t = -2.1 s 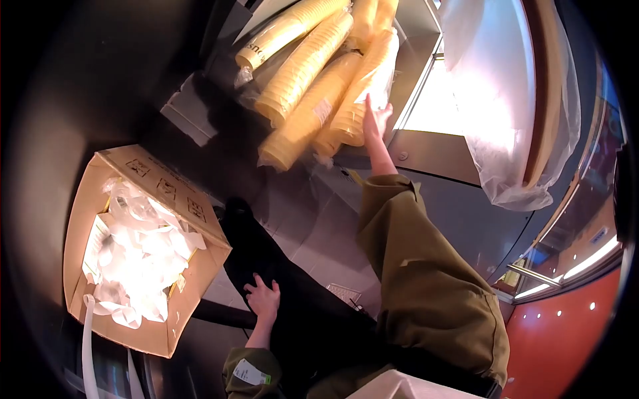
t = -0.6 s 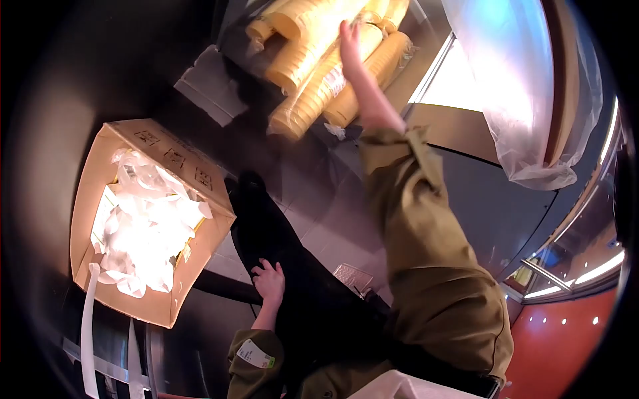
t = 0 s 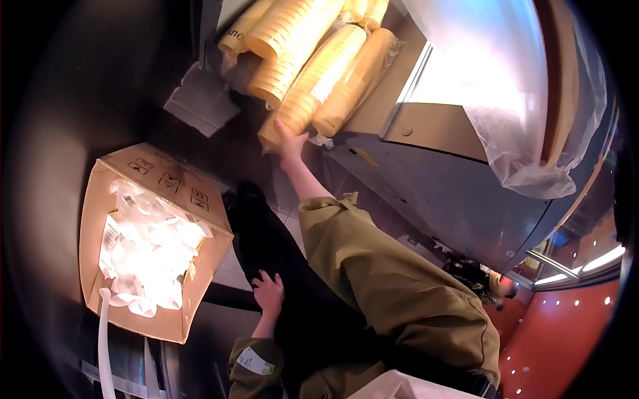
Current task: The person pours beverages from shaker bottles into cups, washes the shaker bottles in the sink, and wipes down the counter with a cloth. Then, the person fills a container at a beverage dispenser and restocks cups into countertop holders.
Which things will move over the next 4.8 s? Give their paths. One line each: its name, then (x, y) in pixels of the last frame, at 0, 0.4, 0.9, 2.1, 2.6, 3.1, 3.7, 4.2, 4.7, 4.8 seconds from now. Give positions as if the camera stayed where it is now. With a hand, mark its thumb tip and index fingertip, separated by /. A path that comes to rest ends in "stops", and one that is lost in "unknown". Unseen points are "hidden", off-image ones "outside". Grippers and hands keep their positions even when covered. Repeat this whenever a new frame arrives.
wrapped sleeve of yellow cups: (290, 22) (290, 22) (290, 22) (397, 104) (367, 46) (323, 78) (323, 78) hidden hidden hidden
wrapped sleeve of yellow cups: (315, 87) (329, 107) (316, 75) (316, 83) (316, 83) hidden hidden hidden hidden hidden
left hand: (276, 275)/(259, 271) (275, 275)/(257, 271) (274, 276)/(257, 273) (275, 271)/(258, 269) (273, 276)/(258, 276) (272, 273)/(266, 275) (233, 330)/(225, 322) unknown
right hand: (283, 121)/(300, 130) (337, 163)/(316, 157) (278, 97)/(312, 68) (396, 200)/(385, 190) (370, 117)/(360, 107) (248, 260)/(246, 254) (170, 245)/(163, 241) unknown

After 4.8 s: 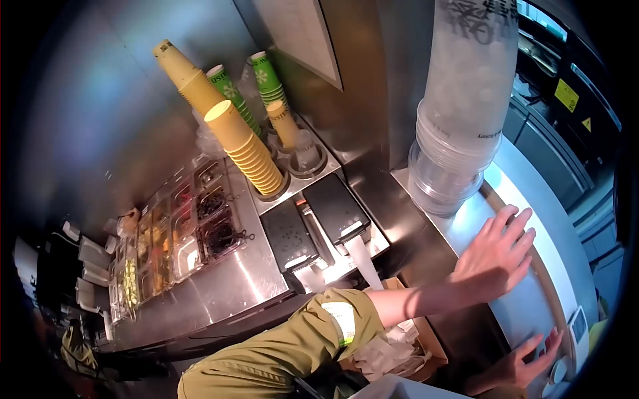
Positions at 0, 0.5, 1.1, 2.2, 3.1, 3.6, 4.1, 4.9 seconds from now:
single yellow paper cup: (172, 60) (172, 60) (172, 60) hidden (65, 315) (111, 398) outside hidden
left hand: (523, 261)/(530, 230) (520, 258)/(526, 230) (133, 146)/(137, 131) (84, 85)/(88, 89) (72, 325)/(74, 331) outside outside unknown
right hand: (545, 337)/(562, 330) (546, 336)/(554, 332) (543, 340)/(557, 335) (212, 260)/(214, 240) outside unknown

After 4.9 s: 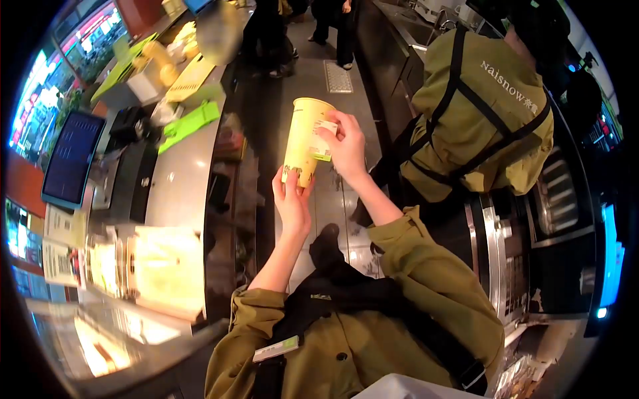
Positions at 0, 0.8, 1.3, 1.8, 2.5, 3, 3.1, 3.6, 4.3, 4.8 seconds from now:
single yellow paper cup: (308, 140) (388, 38) (448, 58) (445, 58) hidden hidden hidden hidden hidden hidden
left hand: (289, 171)/(287, 164) (390, 45)/(387, 42) (447, 66)/(443, 57) (388, 106)/(390, 101) (384, 300)/(383, 299) outside outside unknown
right hand: (322, 129)/(330, 115) (369, 93)/(371, 95) (377, 123)/(382, 131) (373, 182)/(373, 191) (357, 377)/(359, 376) (281, 397)/(281, 395) outside unknown

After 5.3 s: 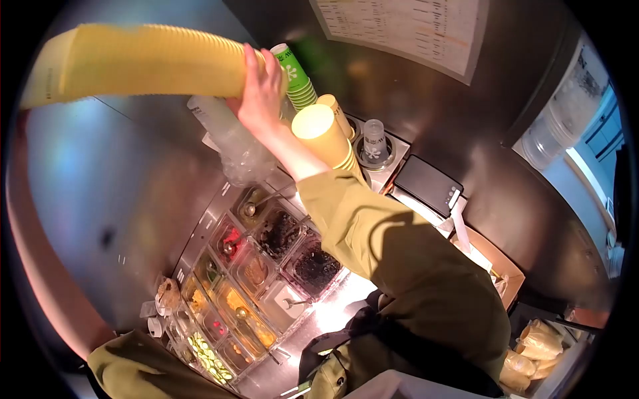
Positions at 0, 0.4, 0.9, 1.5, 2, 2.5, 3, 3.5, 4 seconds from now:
tall stack of yellow paper cups: (140, 62) (315, 30) (370, 84) (342, 110) stops
short stack of yellow paper cups: hidden (288, 140) (288, 140) (288, 140) (273, 130) (308, 49) (358, 84) (480, 183) hidden
right hand: (235, 94)/(252, 47) (345, 81)/(378, 33) (379, 157)/(388, 130) (386, 190)/(378, 182) (342, 225)/(333, 218) (381, 186)/(376, 178) (350, 69)/(342, 53) (475, 250)/(486, 237) (484, 380)/(483, 380)

